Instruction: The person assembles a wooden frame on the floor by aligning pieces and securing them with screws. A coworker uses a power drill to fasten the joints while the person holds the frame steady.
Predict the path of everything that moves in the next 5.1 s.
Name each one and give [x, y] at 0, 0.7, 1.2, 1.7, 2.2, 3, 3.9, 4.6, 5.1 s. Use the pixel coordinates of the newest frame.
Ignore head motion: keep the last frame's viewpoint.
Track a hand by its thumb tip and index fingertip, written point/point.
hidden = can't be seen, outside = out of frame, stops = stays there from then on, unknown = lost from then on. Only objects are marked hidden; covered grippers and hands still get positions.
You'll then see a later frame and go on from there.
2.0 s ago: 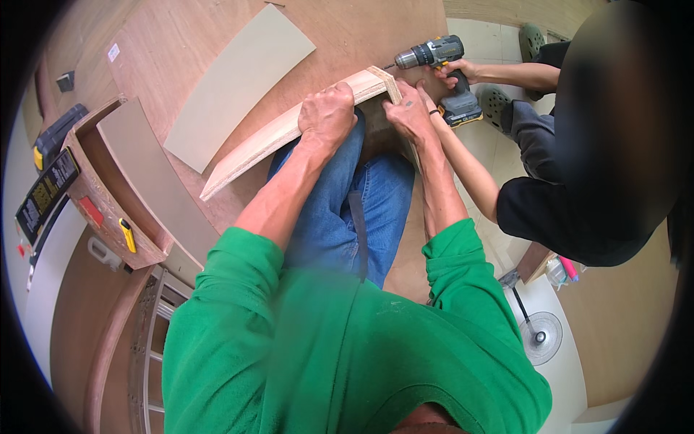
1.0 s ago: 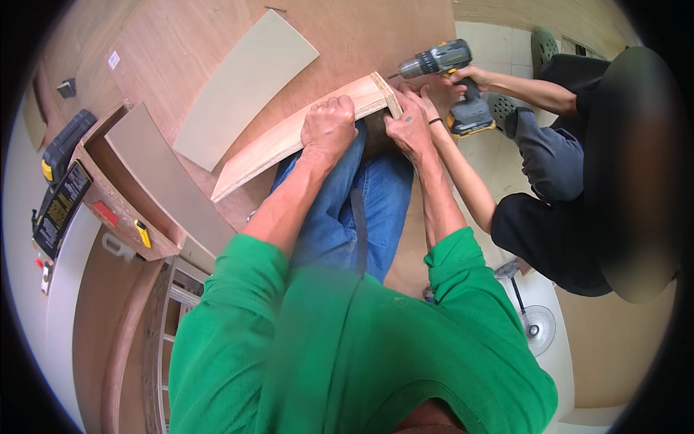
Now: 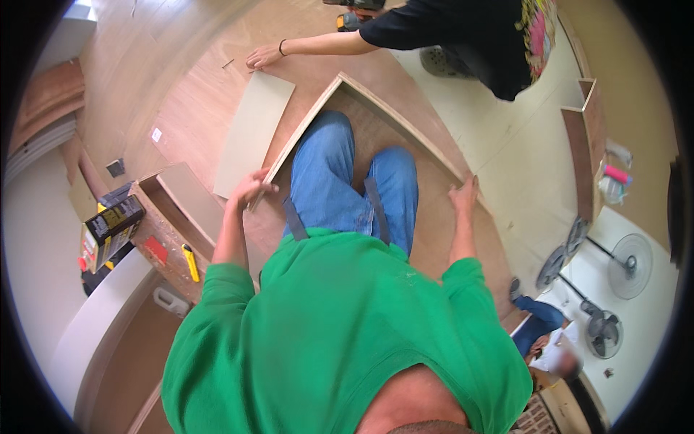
L-shaped plywood frame: [403, 127] [393, 121] [367, 105] [358, 90] [369, 86] [411, 144] [409, 122] [399, 119] [397, 123]
plywood panel with one cream face: [250, 132] [250, 132] [250, 132] [219, 113] [192, 94] [494, 233] [447, 213] stops
left hand: [275, 190]/[276, 171] [234, 197]/[233, 197] [227, 147]/[197, 132] [220, 133]/[201, 127] [176, 99]/[166, 91] [450, 186]/[455, 168] [446, 169]/[461, 158] [443, 157]/[452, 157] [440, 161]/[448, 162]
right hand: [455, 184]/[471, 171] [445, 163]/[449, 162] [433, 153]/[438, 148] [430, 137]/[435, 130] [413, 126]/[426, 110] [471, 249]/[483, 247] [432, 204]/[433, 208] [430, 200]/[431, 202] [426, 204]/[428, 205]

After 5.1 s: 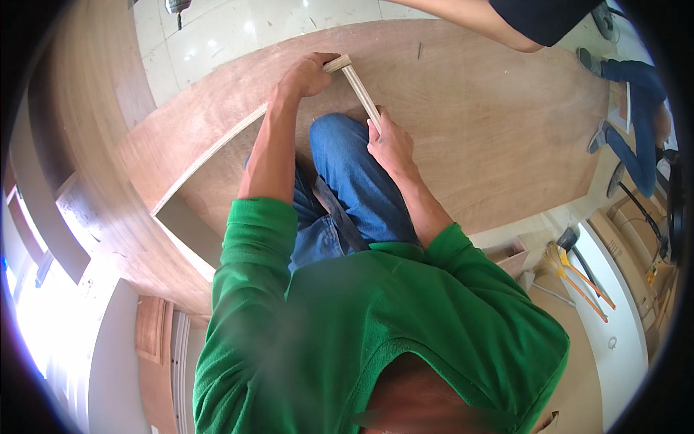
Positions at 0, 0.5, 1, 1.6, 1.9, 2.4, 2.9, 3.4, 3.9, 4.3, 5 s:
plywood panel with one cream face: [377, 125] [378, 123] [380, 127] [380, 126] [411, 137] [390, 143] [391, 133] [429, 143] [411, 141] [402, 144] [393, 133]
left hand: [320, 76]/[337, 56] [317, 78]/[337, 55] [320, 78]/[335, 56] [322, 77]/[333, 56] [365, 106]/[349, 92] [382, 95]/[363, 100] [354, 97]/[341, 92] [421, 133]/[414, 121] [418, 134]/[386, 102] [387, 109]/[375, 105] [325, 73]/[317, 53]
right hand: [370, 120]/[376, 114] [372, 124]/[378, 113] [372, 122]/[378, 112] [372, 121]/[379, 113] [420, 115]/[419, 111] [374, 149]/[383, 118] [385, 129]/[394, 115] [446, 105]/[445, 110] [403, 172]/[423, 135] [398, 152]/[403, 140] [387, 134]/[394, 131]

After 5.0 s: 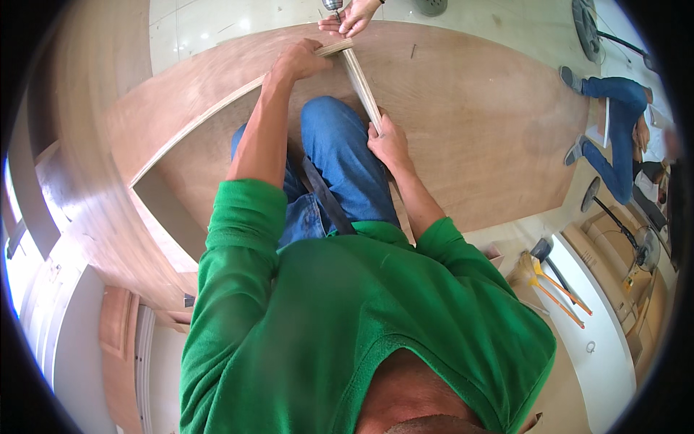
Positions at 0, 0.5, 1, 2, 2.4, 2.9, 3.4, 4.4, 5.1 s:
plywood panel with one cream face: [377, 126] [372, 118] [364, 114] [358, 111] [352, 108] [353, 113] [354, 116] stops
left hand: [321, 61]/[315, 43] [315, 63]/[316, 55] [311, 63]/[311, 56] [305, 65]/[307, 60] [302, 67]/[304, 59] [328, 65]/[308, 62] [334, 67]/[313, 61] stops
right hand: [372, 126]/[378, 124] [361, 107]/[369, 91] [352, 97]/[355, 97] [347, 96]/[352, 98] [344, 105]/[351, 101] [341, 108]/[349, 100] stops

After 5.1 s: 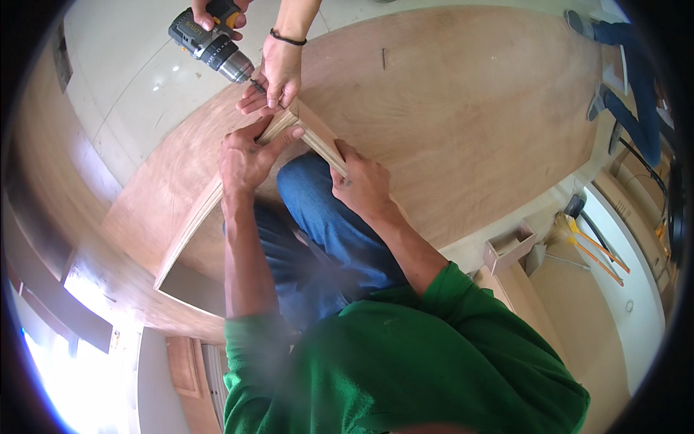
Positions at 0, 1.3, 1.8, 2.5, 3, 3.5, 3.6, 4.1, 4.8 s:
left hand: [300, 132]/[275, 123] [301, 128]/[276, 120] [297, 123]/[275, 116] [300, 123]/[274, 117] [301, 122]/[270, 111] stops

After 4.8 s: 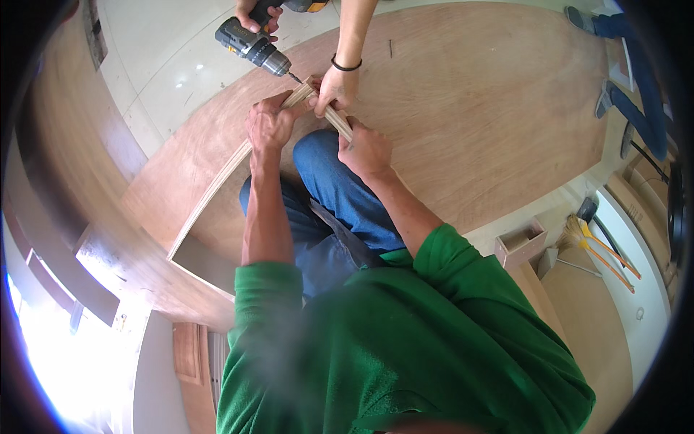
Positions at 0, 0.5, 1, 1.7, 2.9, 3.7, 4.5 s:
L-shaped plywood frame: [230, 165] [230, 167] [232, 166] [257, 139] [244, 153] [248, 151] [241, 158]
plywood panel with one cream face: [357, 143] [357, 143] [358, 142] [368, 153] [363, 157] [361, 158] [357, 155]
left hand: [311, 100]/[291, 93] [312, 100]/[292, 94] [316, 99]/[295, 95] [305, 75]/[313, 74] [322, 117]/[322, 103] [317, 117]/[320, 103] [317, 108]/[314, 114]
right hand: [342, 135]/[347, 124] [343, 137]/[350, 126] [345, 134]/[349, 126] [343, 143]/[349, 131] [343, 153]/[344, 132] [340, 151]/[344, 134] [327, 147]/[338, 130]

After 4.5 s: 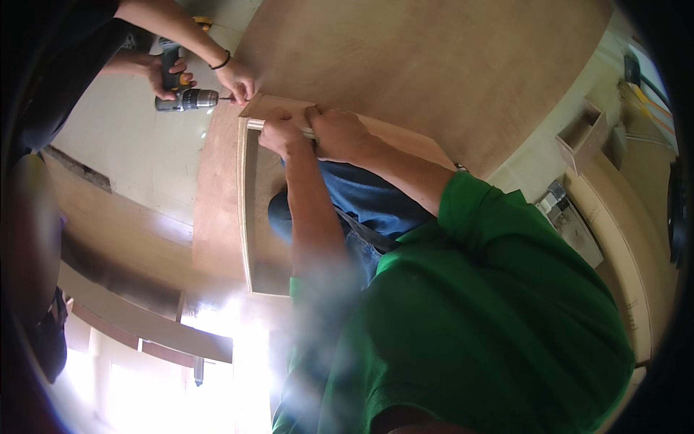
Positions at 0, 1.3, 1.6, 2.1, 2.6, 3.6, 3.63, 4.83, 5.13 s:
L-shaped plywood frame: [244, 195] [240, 180] [242, 214] [244, 199] [250, 191] [251, 192] [251, 192] [252, 165] [254, 164]
plywood panel with one cream face: [347, 130] [353, 130] [347, 126] [351, 124] [360, 117] [356, 123] stops
left hand: [283, 113]/[286, 118] [240, 119]/[247, 120] [217, 126]/[225, 122] [270, 123]/[265, 111] [266, 104]/[270, 92] [271, 105]/[271, 93] [271, 105]/[272, 93] [251, 105]/[254, 107] [253, 107]/[256, 107]
right hand: [312, 140]/[314, 119] [319, 131]/[318, 124] [319, 129]/[320, 121] [326, 127]/[325, 122] stops

